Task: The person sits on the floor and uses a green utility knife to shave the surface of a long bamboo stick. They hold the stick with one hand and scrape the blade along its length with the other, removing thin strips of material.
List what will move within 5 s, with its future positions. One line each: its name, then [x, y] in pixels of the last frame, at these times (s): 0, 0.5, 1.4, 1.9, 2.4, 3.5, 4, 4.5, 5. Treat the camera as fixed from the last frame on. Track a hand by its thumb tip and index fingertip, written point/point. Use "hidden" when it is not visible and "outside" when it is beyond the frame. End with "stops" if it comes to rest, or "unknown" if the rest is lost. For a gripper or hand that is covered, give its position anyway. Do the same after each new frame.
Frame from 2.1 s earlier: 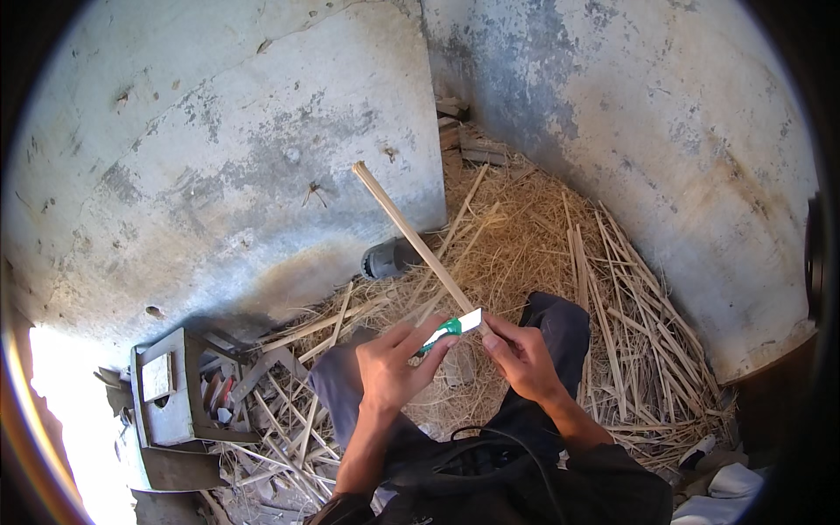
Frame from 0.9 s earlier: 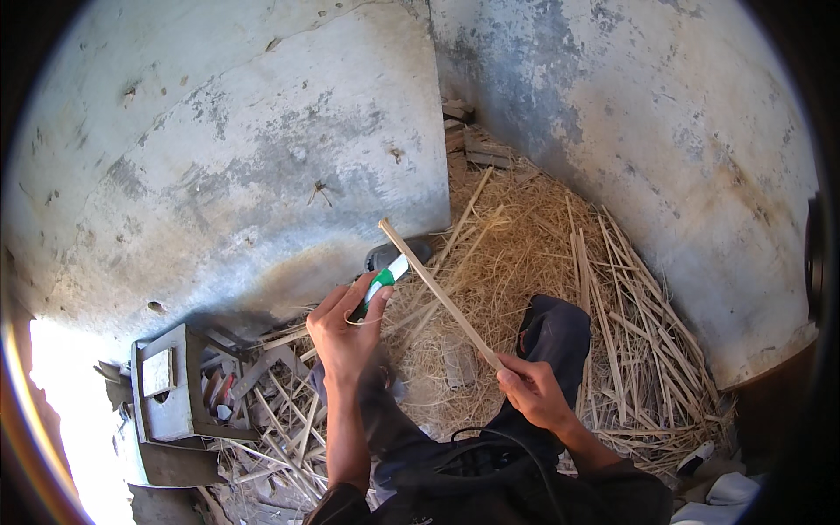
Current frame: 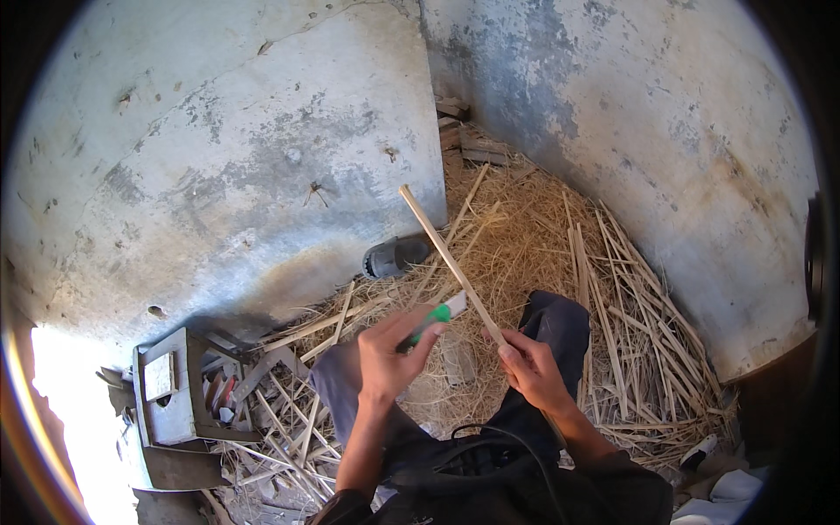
green utility knife: [436, 318] [450, 334] [402, 303] [367, 279] [365, 274] [264, 243] [375, 293] [442, 330] [452, 338]
long bamboo stick: [463, 281] [440, 265] [434, 295] [438, 310] [435, 308] [417, 360] [449, 292] [441, 282] [435, 267]
left hand: [440, 327]/[432, 306] [456, 345]/[447, 319] [409, 316]/[393, 295] [370, 288]/[357, 269] [367, 285]/[355, 262] [276, 255]/[270, 246] [381, 305]/[365, 280] [448, 342]/[438, 313] [456, 351]/[448, 322]
right hand: [500, 352]/[488, 336] [489, 342]/[478, 332] [486, 364]/[479, 352] [492, 378]/[486, 365] [489, 376]/[480, 365] [492, 395]/[485, 379] [502, 360]/[490, 352] [496, 360]/[487, 349] [490, 352]/[481, 340]

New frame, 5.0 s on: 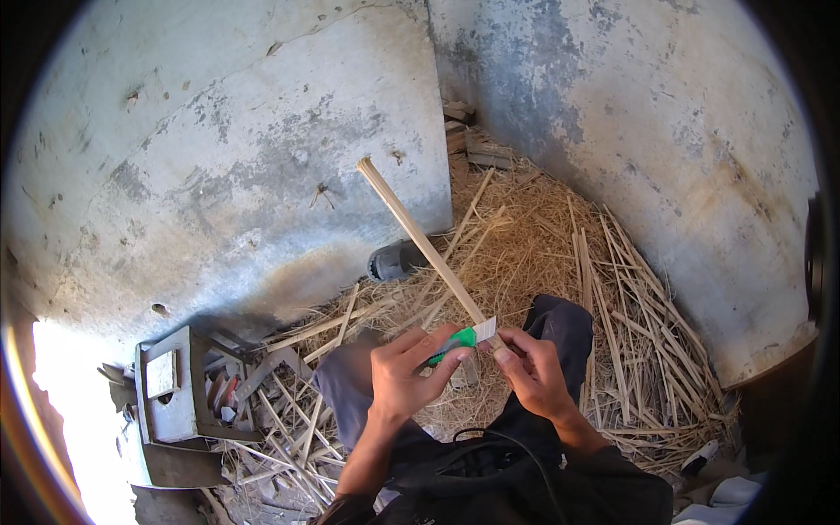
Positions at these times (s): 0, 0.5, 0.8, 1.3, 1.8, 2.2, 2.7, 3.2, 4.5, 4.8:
green utility knife: [458, 340] [458, 337] [457, 334] [403, 298] [371, 266] [315, 247] [389, 272] [446, 323] [461, 328] [461, 326]
long bamboo stick: [442, 269] [445, 269] [446, 269] [442, 295] [445, 308] [447, 320] [461, 277] [456, 267] stops
left hand: [462, 353]/[455, 324] [457, 347]/[451, 321] [456, 345]/[449, 319] [406, 309]/[392, 290] [363, 266]/[344, 248] [310, 254]/[320, 250] [375, 279]/[383, 278] [450, 334]/[436, 308] [461, 339]/[450, 318] [460, 337]/[450, 316]
right hand: [495, 355]/[486, 342] [496, 354]/[491, 341] [498, 354]/[492, 341] [496, 367]/[484, 357] [498, 384]/[489, 373] [501, 385]/[496, 375] [502, 355]/[489, 345] [499, 346]/[486, 337] [498, 345]/[499, 330] [497, 344]/[499, 328]

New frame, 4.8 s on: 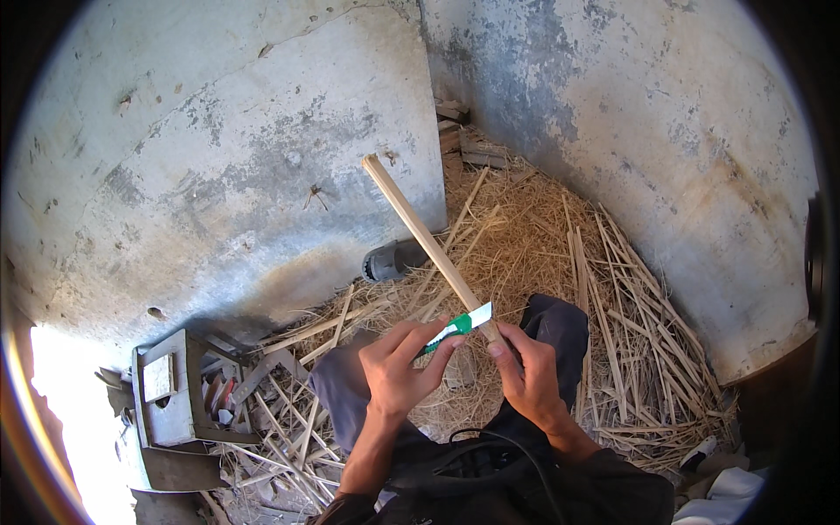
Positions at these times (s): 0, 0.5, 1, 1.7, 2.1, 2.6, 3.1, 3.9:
green utility knife: [454, 328] [454, 326] [356, 271] [452, 334] [451, 335] [458, 333] [458, 330] [359, 267]
long bamboo stick: [445, 265] [445, 264] [434, 316] [443, 263] [442, 262] [449, 258] [451, 258] [432, 309]
left hand: [453, 340]/[442, 318] [453, 336]/[445, 317] [364, 280]/[348, 267] [455, 345]/[442, 327] [453, 343]/[440, 325] [455, 342]/[445, 321] [454, 338]/[442, 318] [361, 270]/[346, 264]
right hand: [490, 346]/[493, 330] [491, 346]/[493, 328] [486, 380]/[486, 366] [490, 348]/[488, 333] [490, 348]/[490, 333] [496, 354]/[497, 337] [495, 354]/[495, 338] [486, 381]/[480, 369]

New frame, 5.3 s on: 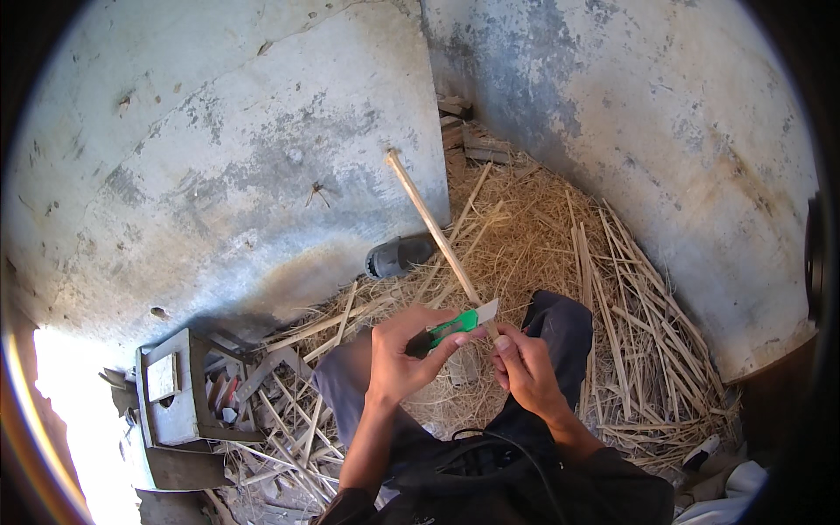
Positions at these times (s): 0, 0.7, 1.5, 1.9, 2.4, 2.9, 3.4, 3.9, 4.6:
green utility knife: [455, 325] [456, 327] [454, 316] [435, 303] [377, 263] [330, 244] [438, 311] [455, 327] [451, 318]
long bamboo stick: [453, 260] [453, 256] [455, 262] [448, 273] [444, 303] [443, 312] [458, 256] [454, 249] [447, 247]
left hand: [461, 334]/[451, 313] [460, 337]/[450, 315] [453, 329]/[443, 306] [436, 315]/[423, 292] [381, 270]/[365, 252] [335, 251]/[330, 245] [441, 320]/[433, 299] [462, 338]/[453, 310] [450, 329]/[441, 302]
right hand: [497, 338]/[479, 333] [496, 337]/[488, 323] [497, 347]/[491, 334] [495, 356]/[489, 340] [493, 375]/[487, 359] [496, 380]/[488, 365] [500, 339]/[498, 321] [495, 332]/[496, 312] [493, 336]/[496, 319]

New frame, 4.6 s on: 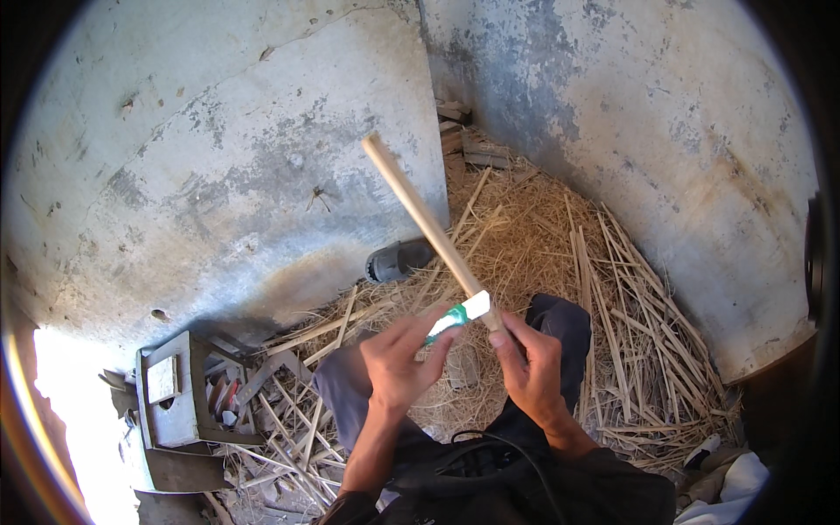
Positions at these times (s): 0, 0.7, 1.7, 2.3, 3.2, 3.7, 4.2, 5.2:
green utility knife: [450, 319] [450, 330] [450, 322] [447, 315] [405, 280] [341, 246] [415, 308] [449, 323]
long bamboo stick: [446, 249] [447, 246] [447, 250] [454, 257] [448, 278] [426, 332] [448, 274] [444, 255]
left hand: [449, 330]/[440, 303] [455, 341]/[446, 314] [448, 334]/[441, 306] [444, 328]/[440, 299] [407, 291]/[394, 265] [340, 251]/[330, 233] [420, 318]/[412, 290] [448, 336]/[441, 307]
right hand: [491, 337]/[495, 321] [493, 335]/[495, 317] [494, 340]/[494, 324] [499, 347]/[498, 331] [496, 362]/[496, 345] [491, 390]/[490, 374] [496, 352]/[494, 334] [495, 342]/[498, 322]

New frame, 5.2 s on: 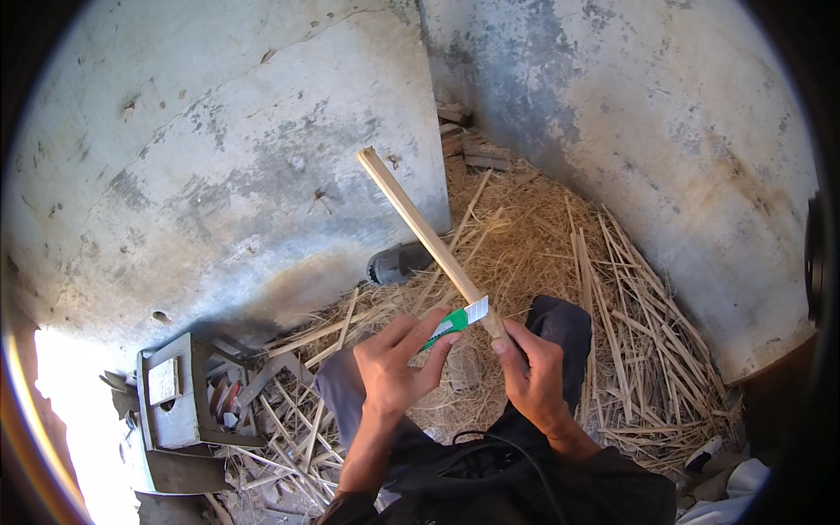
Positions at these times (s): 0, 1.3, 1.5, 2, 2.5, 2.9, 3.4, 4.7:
green utility knife: [449, 324] [449, 317] [399, 282] [291, 229] [388, 278] [410, 287] [405, 300] [392, 383]
long bamboo stick: [444, 257] [448, 260] [440, 282] [425, 341] [468, 265] [444, 300] [446, 326] [417, 378]
left hand: [448, 337]/[441, 309] [438, 326]/[431, 300] [399, 295]/[385, 271] [302, 237]/[291, 228] [374, 265]/[402, 273] [422, 281]/[440, 282] [420, 297]/[433, 301] [403, 373]/[417, 367]
right hand: [495, 343]/[498, 324] [492, 348]/[497, 326] [489, 360]/[492, 341] [486, 395]/[489, 380] [503, 342]/[493, 329] [467, 336]/[455, 328] [466, 323]/[451, 322] [465, 429]/[451, 414]

